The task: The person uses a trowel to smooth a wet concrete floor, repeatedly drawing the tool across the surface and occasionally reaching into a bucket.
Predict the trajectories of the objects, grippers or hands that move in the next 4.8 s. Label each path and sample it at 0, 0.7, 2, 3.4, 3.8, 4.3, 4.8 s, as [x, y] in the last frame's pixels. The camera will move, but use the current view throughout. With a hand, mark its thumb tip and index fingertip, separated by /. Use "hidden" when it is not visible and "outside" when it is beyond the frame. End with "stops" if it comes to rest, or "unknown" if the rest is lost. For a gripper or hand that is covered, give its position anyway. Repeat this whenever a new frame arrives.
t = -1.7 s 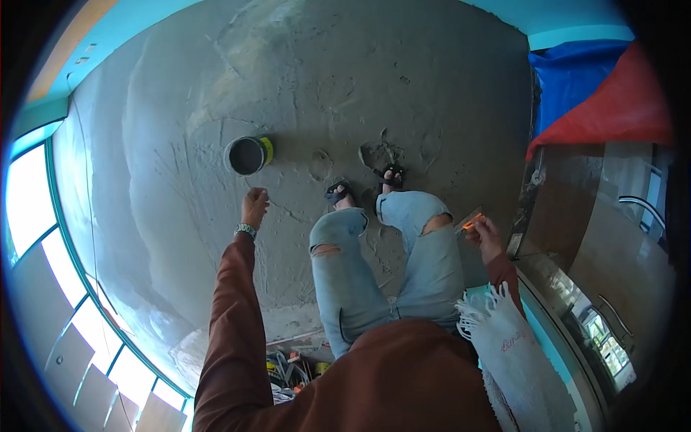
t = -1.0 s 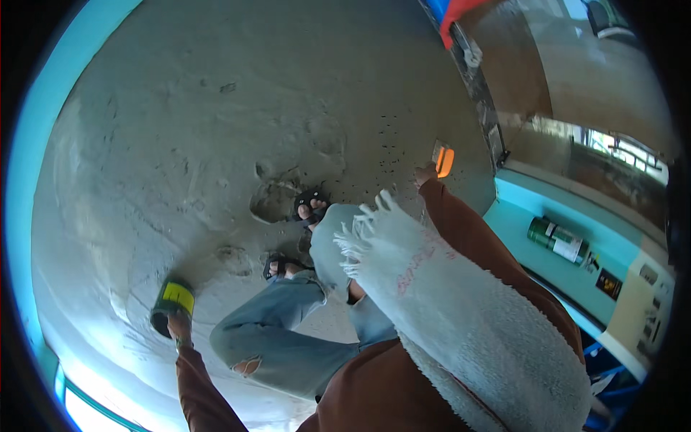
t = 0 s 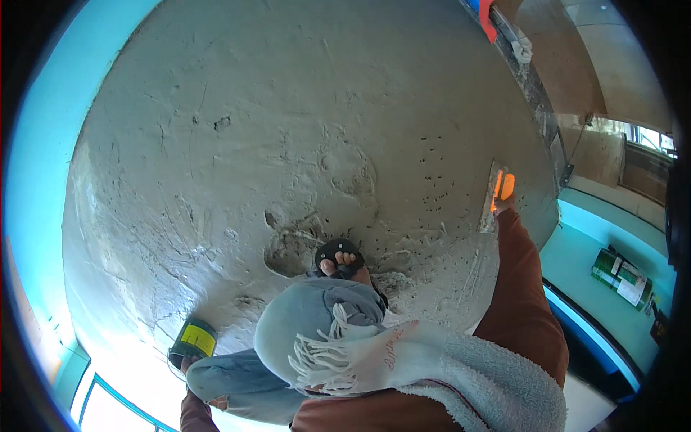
steel trowel with orange handle: [498, 194] [472, 174] [460, 140] [381, 80] [346, 147] [408, 91] [259, 85]
left hand: [193, 354]/[191, 356] [198, 350]/[197, 352] [201, 350]/[202, 353] [202, 345]/[201, 344] [200, 348]/[201, 350] [204, 348]/[203, 349] [205, 353]/[204, 357]
right hand: [493, 195]/[503, 190] [473, 174]/[476, 171] [461, 135]/[465, 133] [380, 90]/[398, 67] [359, 161]/[371, 142] [414, 81]/[421, 76] [255, 85]/[265, 69]

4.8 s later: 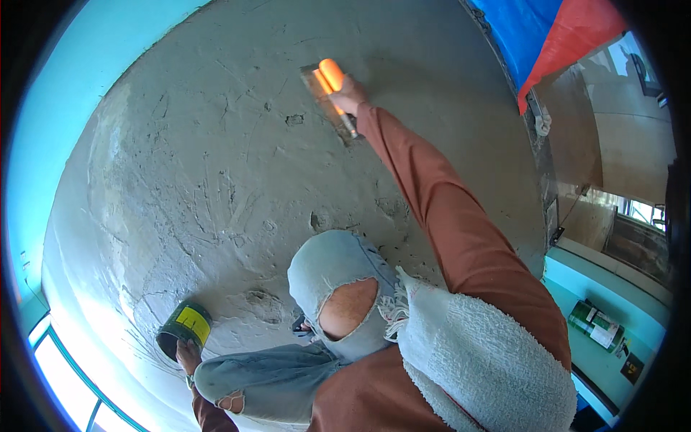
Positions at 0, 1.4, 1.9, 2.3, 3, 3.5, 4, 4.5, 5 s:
steel trowel with orange handle: [331, 96] [401, 155] [289, 130] [238, 226] [274, 109] [337, 144] [289, 124] [245, 251] [234, 213]
right hand: [329, 94]/[341, 83] [394, 158]/[400, 152] [291, 129]/[299, 117] [241, 236]/[245, 216] [271, 117]/[274, 95] [339, 155]/[344, 141] [287, 123]/[291, 110] [255, 254]/[250, 242] [237, 217]/[229, 213]

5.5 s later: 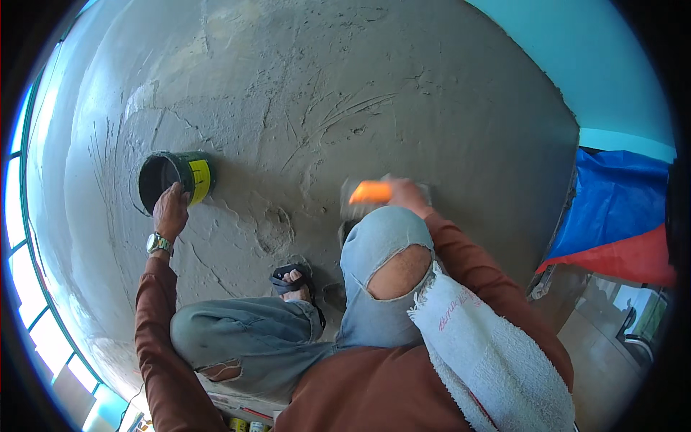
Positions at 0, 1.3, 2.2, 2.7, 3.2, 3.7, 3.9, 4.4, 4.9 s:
steel trowel with orange handle: [379, 195] [367, 114] [371, 111] [307, 194] [362, 138] [436, 170] [419, 166] [321, 91] [259, 154]
left hand: [186, 193]/[181, 193] [187, 188]/[181, 186] [193, 177]/[182, 178] stops
right hand: [388, 198]/[390, 185] [365, 121]/[370, 110] [373, 110]/[382, 106] [312, 193]/[314, 184] [360, 149]/[361, 139] [431, 172]/[439, 169] [419, 168]/[422, 167] [317, 88]/[323, 92] [254, 160]/[266, 147]

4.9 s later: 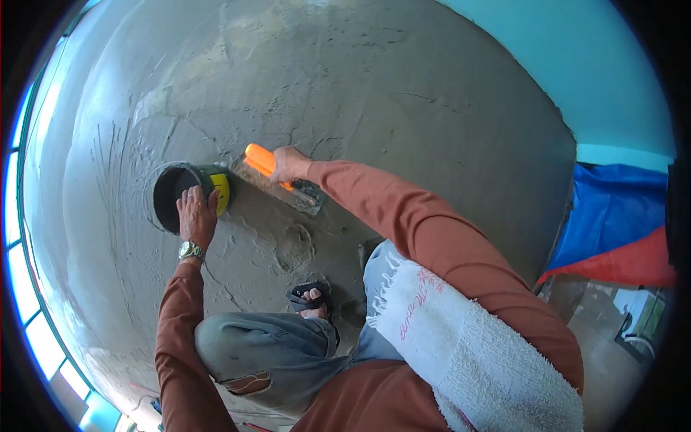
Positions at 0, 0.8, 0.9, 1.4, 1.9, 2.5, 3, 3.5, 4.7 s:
steel trowel with orange handle: [275, 173] [356, 183] [345, 207] [475, 186] [446, 123] [337, 145] [464, 105] [413, 162] [424, 66]
left hand: [214, 193]/[200, 192] [207, 199]/[194, 197] [209, 196]/[194, 194] [207, 199]/[190, 195] [206, 200]/[191, 196] [206, 197]/[190, 193] [203, 201]/[185, 195] [202, 200]/[186, 194] [209, 203]/[193, 198]
right hand: [271, 179]/[282, 166] [358, 187]/[365, 176] [350, 211]/[350, 201] [472, 179]/[474, 179] [446, 120]/[449, 120] [349, 143]/[353, 135] [465, 111]/[469, 103] [425, 165]/[428, 153] [423, 60]/[426, 60]

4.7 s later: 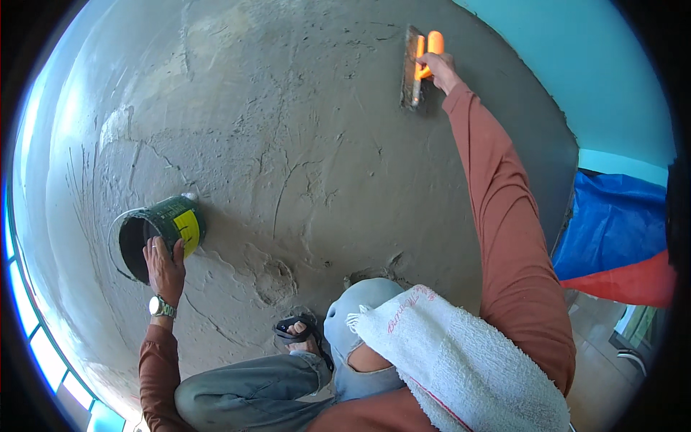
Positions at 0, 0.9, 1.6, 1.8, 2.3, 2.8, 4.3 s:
steel trowel with orange handle: [419, 67] [283, 158] [338, 111] [341, 82] [402, 136] [332, 133] [371, 130]
right hand: [418, 59]/[421, 60] [273, 160]/[287, 145] [340, 119]/[341, 103] [342, 84]/[345, 73] [395, 137]/[401, 132] [332, 134]/[339, 123] [360, 137]/[367, 126]

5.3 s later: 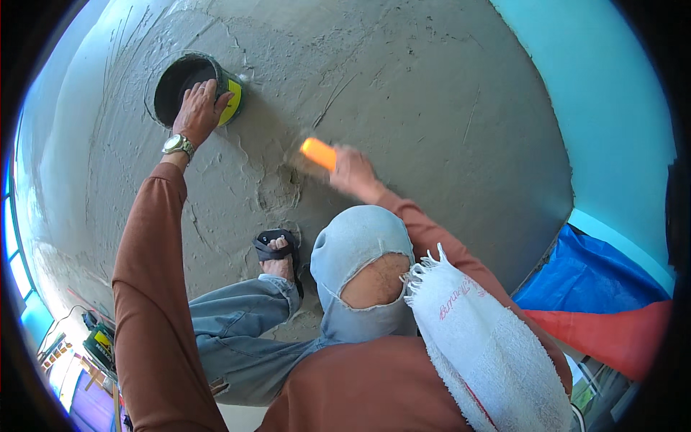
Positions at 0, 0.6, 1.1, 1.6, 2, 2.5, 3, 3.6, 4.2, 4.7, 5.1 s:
steel trowel with orange handle: [324, 164] [403, 186] [324, 105] [304, 29] [374, 45] [396, 68] [462, 102] [375, 58] [335, 138] [381, 39] [369, 110]
right hand: [333, 171]/[335, 162] [378, 190]/[384, 192] [320, 100]/[325, 104] [304, 21]/[309, 25] [373, 35]/[378, 35] [385, 70]/[394, 60] [456, 94]/[464, 96] [371, 51]/[383, 47] [340, 133]/[342, 122] [389, 34]/[379, 28] [375, 106]/[366, 101]

